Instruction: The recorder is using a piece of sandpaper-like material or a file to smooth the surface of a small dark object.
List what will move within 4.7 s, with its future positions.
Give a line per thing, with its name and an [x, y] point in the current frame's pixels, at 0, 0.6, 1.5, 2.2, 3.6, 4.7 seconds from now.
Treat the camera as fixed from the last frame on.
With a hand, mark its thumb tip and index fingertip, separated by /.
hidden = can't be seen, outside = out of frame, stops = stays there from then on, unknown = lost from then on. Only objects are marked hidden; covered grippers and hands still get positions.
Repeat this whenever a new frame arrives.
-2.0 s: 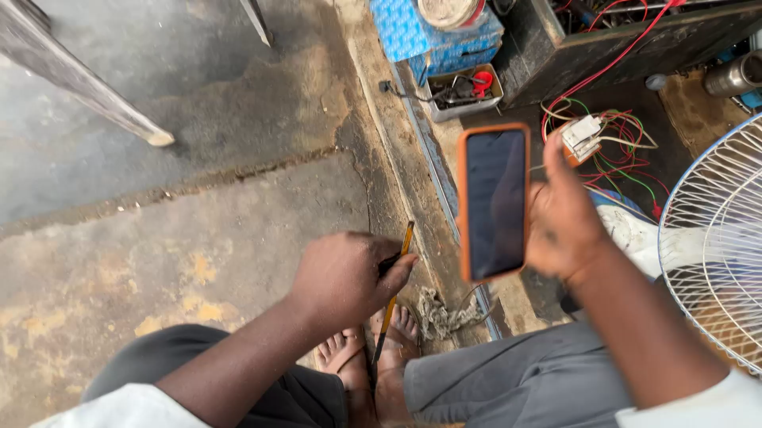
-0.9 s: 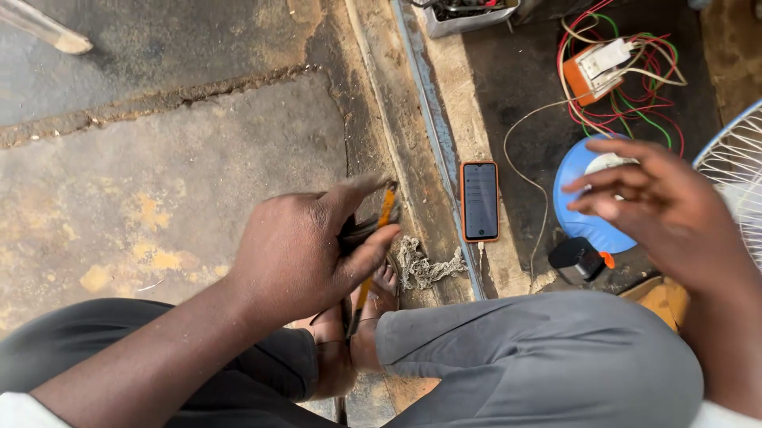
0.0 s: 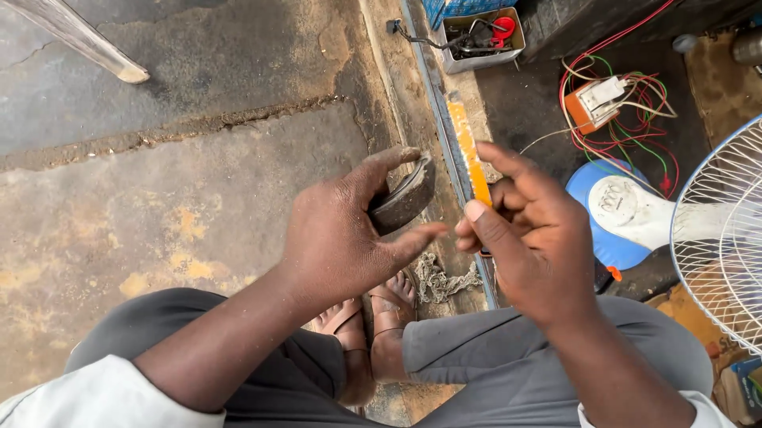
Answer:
yellow hacksaw blade: [480, 190] [446, 214] [447, 206] [442, 206] [436, 211] [433, 216]
left hand: [442, 232]/[409, 151] [404, 228]/[418, 163] [409, 226]/[415, 165] [411, 224]/[413, 163] [406, 227]/[405, 176] [401, 232]/[404, 188]
right hand: [470, 209]/[479, 151] [448, 220]/[445, 148] [437, 214]/[431, 154] [429, 227]/[418, 166] [437, 211]/[433, 152] [431, 219]/[423, 162]

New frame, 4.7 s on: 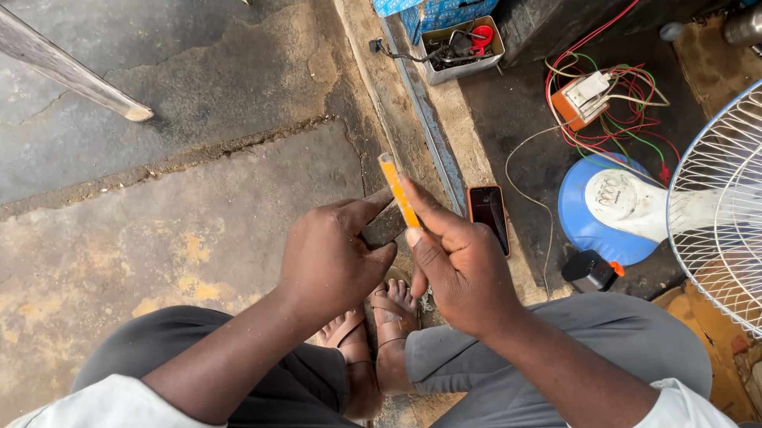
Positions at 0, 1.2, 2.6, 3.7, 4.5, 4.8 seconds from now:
yellow hacksaw blade: [414, 231] [490, 270] [462, 256] [450, 272] [445, 264] [444, 269]
small dark curved piece (brake shoe): [383, 225] [365, 215] [399, 230] [393, 228] stops
left hand: [387, 248]/[388, 206] [362, 241]/[367, 184] [399, 259]/[413, 195] [400, 250]/[399, 205] [401, 247]/[396, 196] [398, 248]/[397, 192]
right hand: [412, 234]/[402, 180] [499, 279]/[490, 255] [448, 228]/[448, 164] [428, 234]/[418, 178] [427, 228]/[418, 173] [423, 232]/[413, 181]

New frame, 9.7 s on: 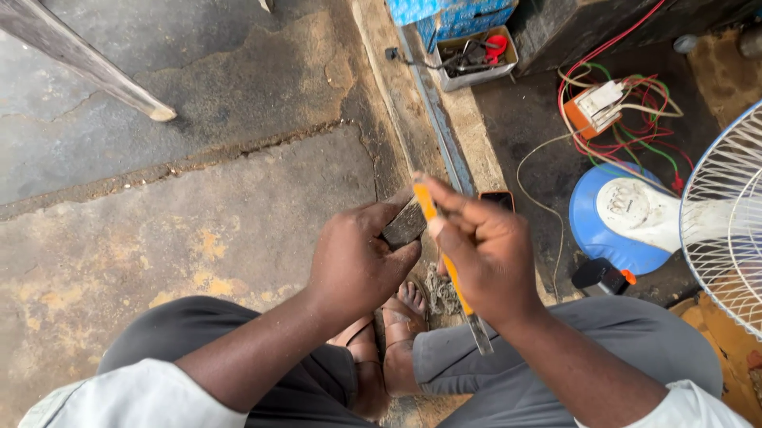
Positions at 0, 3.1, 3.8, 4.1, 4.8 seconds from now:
left hand: [412, 248]/[408, 206] [403, 217]/[392, 177] [410, 242]/[408, 198] stops

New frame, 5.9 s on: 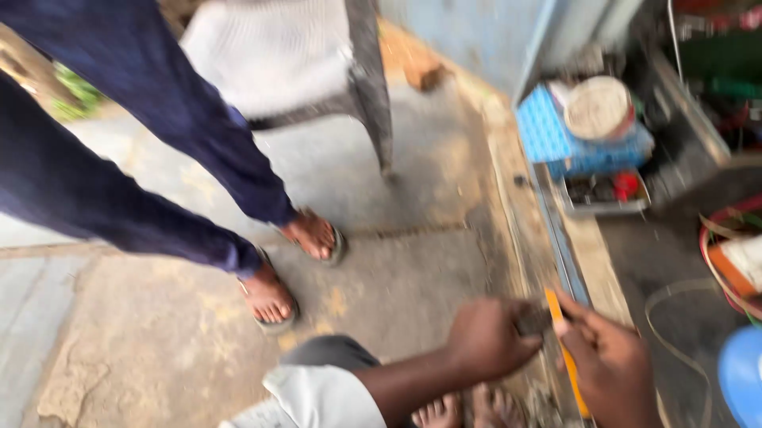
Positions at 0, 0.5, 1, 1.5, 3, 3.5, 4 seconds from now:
yellow hacksaw blade: [569, 360] [574, 372] [571, 376] [571, 374] hidden hidden hidden

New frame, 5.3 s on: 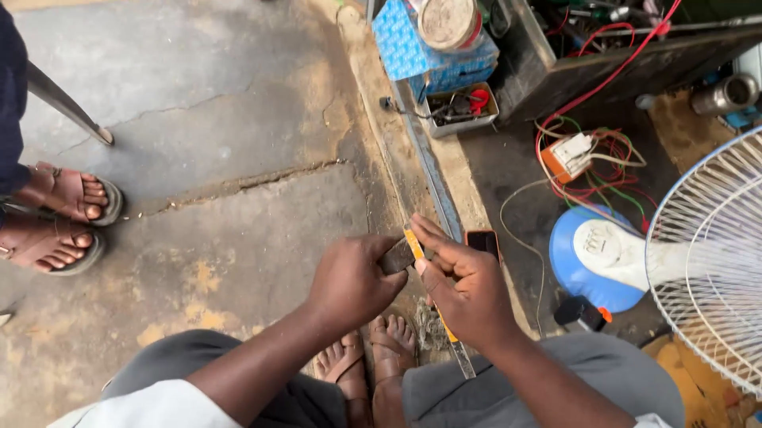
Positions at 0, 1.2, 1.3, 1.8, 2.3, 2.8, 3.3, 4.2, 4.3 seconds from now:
yellow hacksaw blade: [439, 302] [551, 288] [541, 282] [521, 274] [512, 268] [505, 288] [495, 297] [498, 305] [496, 305]
small dark curved piece (brake shoe): [396, 257] [361, 249] [367, 252] [364, 264] [355, 264] [356, 267] [358, 273] stops
left hand: [400, 278]/[400, 247] [365, 268]/[364, 240] [368, 274]/[367, 247] [363, 286]/[366, 255] [356, 287]/[357, 255] [357, 286]/[362, 255] [354, 293]/[366, 252] [360, 295]/[355, 277] [359, 296]/[355, 276]
right hand: [420, 263]/[415, 220] [555, 263]/[548, 259] [543, 265]/[534, 264] [505, 279]/[507, 274] [505, 275]/[498, 265] [485, 295]/[493, 281] [483, 303]/[488, 286] [498, 306]/[506, 308] [496, 307]/[504, 308]

